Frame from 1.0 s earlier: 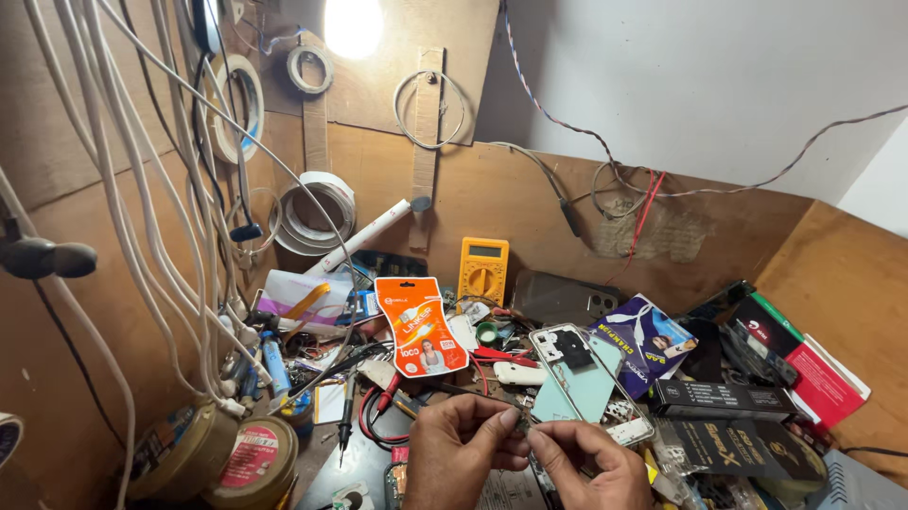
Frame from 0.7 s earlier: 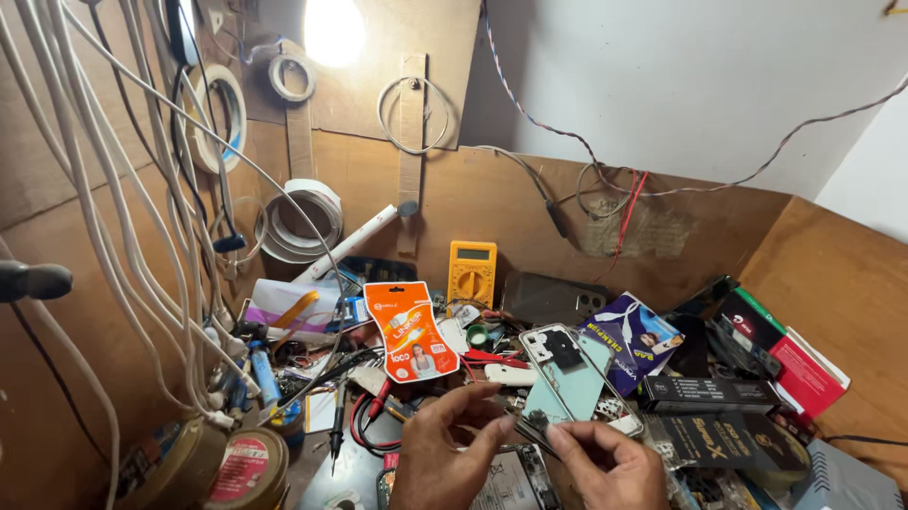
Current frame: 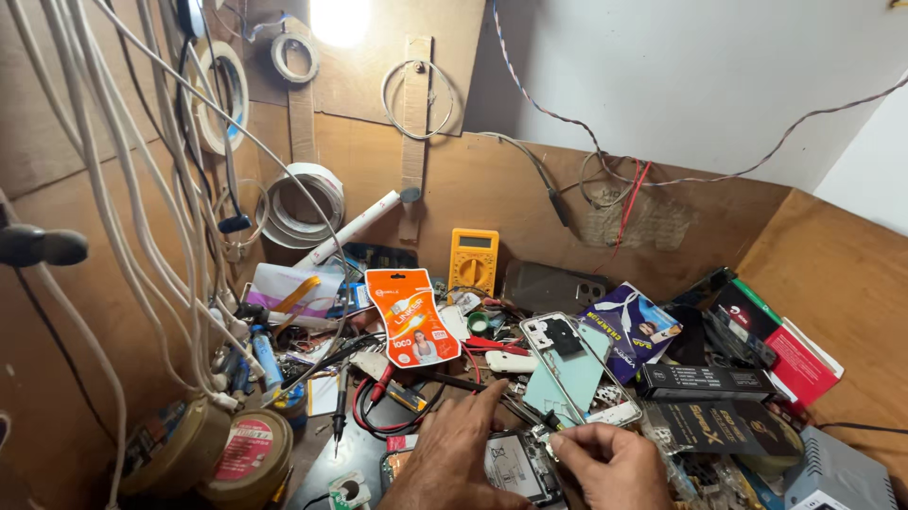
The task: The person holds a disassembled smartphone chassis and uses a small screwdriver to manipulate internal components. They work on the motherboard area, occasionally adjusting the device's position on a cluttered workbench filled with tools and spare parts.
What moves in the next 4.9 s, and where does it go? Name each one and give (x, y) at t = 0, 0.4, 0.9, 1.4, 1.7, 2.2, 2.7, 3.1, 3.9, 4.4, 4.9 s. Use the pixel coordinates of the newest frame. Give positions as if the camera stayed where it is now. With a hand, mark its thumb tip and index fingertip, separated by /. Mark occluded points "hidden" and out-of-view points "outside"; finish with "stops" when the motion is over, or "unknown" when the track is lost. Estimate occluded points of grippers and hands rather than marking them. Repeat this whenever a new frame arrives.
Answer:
small circuit board: (545, 432) (537, 437) (537, 441) (540, 449) (538, 454) (541, 456) (542, 456) (537, 451) (537, 449) hidden hidden
right hand: (554, 440)/(560, 445) (545, 440)/(549, 445) (549, 440)/(553, 446) (546, 445)/(554, 441) (539, 454)/(548, 446) (566, 452)/(565, 429) (563, 451)/(573, 433) (538, 452)/(557, 458) (537, 445)/(555, 455) (553, 457)/(537, 428) (548, 464)/(539, 430)

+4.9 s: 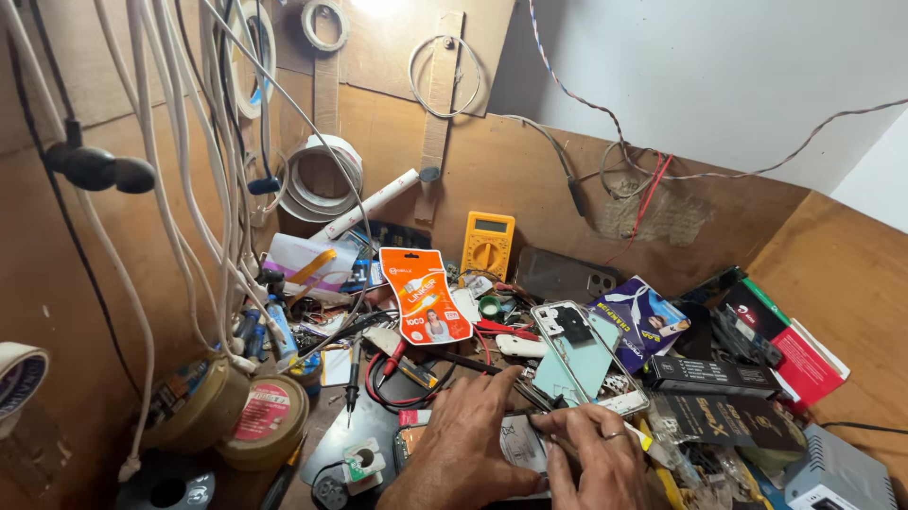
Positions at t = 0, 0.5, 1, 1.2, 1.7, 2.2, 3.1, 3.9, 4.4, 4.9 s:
right hand: (555, 452)/(547, 419) (567, 429)/(564, 408) (541, 413)/(555, 420) (540, 412)/(554, 421) (539, 412)/(554, 419) (539, 415)/(555, 421) (542, 415)/(556, 420) (542, 413)/(558, 420) (543, 416)/(559, 421) (545, 407)/(555, 413)

